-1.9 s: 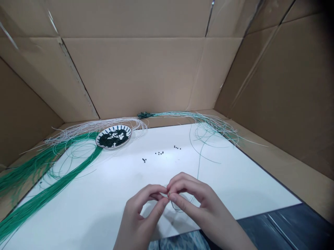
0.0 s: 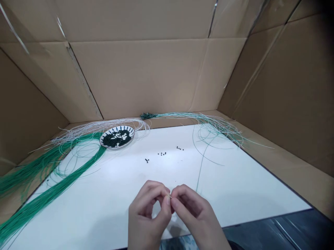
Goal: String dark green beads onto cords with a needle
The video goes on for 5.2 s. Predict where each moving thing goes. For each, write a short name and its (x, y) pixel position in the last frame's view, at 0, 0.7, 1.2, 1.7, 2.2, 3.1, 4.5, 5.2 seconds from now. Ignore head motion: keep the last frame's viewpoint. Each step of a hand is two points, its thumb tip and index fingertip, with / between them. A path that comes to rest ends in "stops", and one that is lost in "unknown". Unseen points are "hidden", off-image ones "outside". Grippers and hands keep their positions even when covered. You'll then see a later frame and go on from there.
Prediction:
thin green cord with needle tip: (197, 186) (210, 182) (212, 182) (211, 181) (192, 191) (193, 197) (187, 192) (174, 192)
dark green bead: (147, 160) (147, 160) (148, 162) (149, 161) (173, 184) (172, 189) stops
left hand: (168, 196)/(173, 207) (150, 159)/(149, 161) (148, 161)/(148, 163) (149, 161)/(151, 165) (175, 186)/(173, 187) (174, 191)/(173, 191) (171, 191)/(172, 193) (168, 193)/(171, 197)
right hand: (168, 196)/(171, 205) (185, 188)/(186, 196) (180, 186)/(181, 192) (179, 185)/(180, 193) (180, 185)/(179, 195) (180, 194)/(181, 200) (179, 193)/(177, 201) (180, 193)/(176, 203)

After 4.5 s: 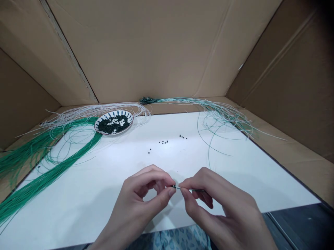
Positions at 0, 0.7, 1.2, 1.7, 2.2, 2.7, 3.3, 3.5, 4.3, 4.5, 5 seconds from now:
thin green cord with needle tip: (195, 190) (179, 189) (179, 190) (178, 189) (177, 186) (175, 182) (172, 189) (172, 189) (169, 186) (170, 187) (170, 189)
dark green bead: (174, 186) (174, 187) (174, 188) (173, 188) (162, 184) (158, 182) (154, 184) (154, 185) (154, 186) (154, 186) (151, 184)
left hand: (175, 187)/(176, 190) (171, 189)/(174, 195) (171, 190)/(174, 195) (170, 188)/(174, 194) (166, 181)/(165, 192) (160, 178)/(161, 190) (155, 181)/(157, 185) (155, 183)/(157, 186) (155, 183)/(156, 192) (156, 182)/(156, 191) (153, 180)/(155, 185)

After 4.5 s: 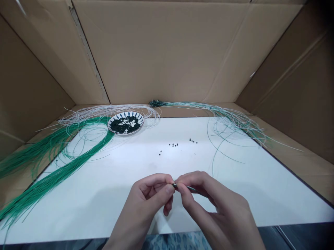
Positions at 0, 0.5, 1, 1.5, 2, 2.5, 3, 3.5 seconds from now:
thin green cord with needle tip: (191, 188) (191, 190) (190, 185) (176, 176) (192, 190) (194, 193) (194, 195) (194, 196)
dark green bead: hidden hidden hidden (185, 181) (198, 194) (202, 197) (203, 199) (204, 200)
dark green bead: (175, 186) (171, 183) (170, 180) (184, 179) (197, 193) (201, 197) stops
dark green bead: hidden hidden hidden hidden (170, 182) (171, 183) (172, 184) (173, 188)
left hand: (177, 182)/(176, 191) (173, 180)/(173, 185) (170, 179)/(169, 189) (164, 174)/(162, 185) (171, 181)/(172, 180) (171, 182)/(172, 182) (173, 184)/(173, 183) (172, 186)/(175, 188)
right hand: (180, 187)/(178, 196) (177, 187)/(174, 194) (174, 181)/(170, 188) (182, 176)/(181, 179) (179, 183)/(183, 193) (182, 190)/(184, 197) (181, 190)/(185, 199) (182, 196)/(185, 201)

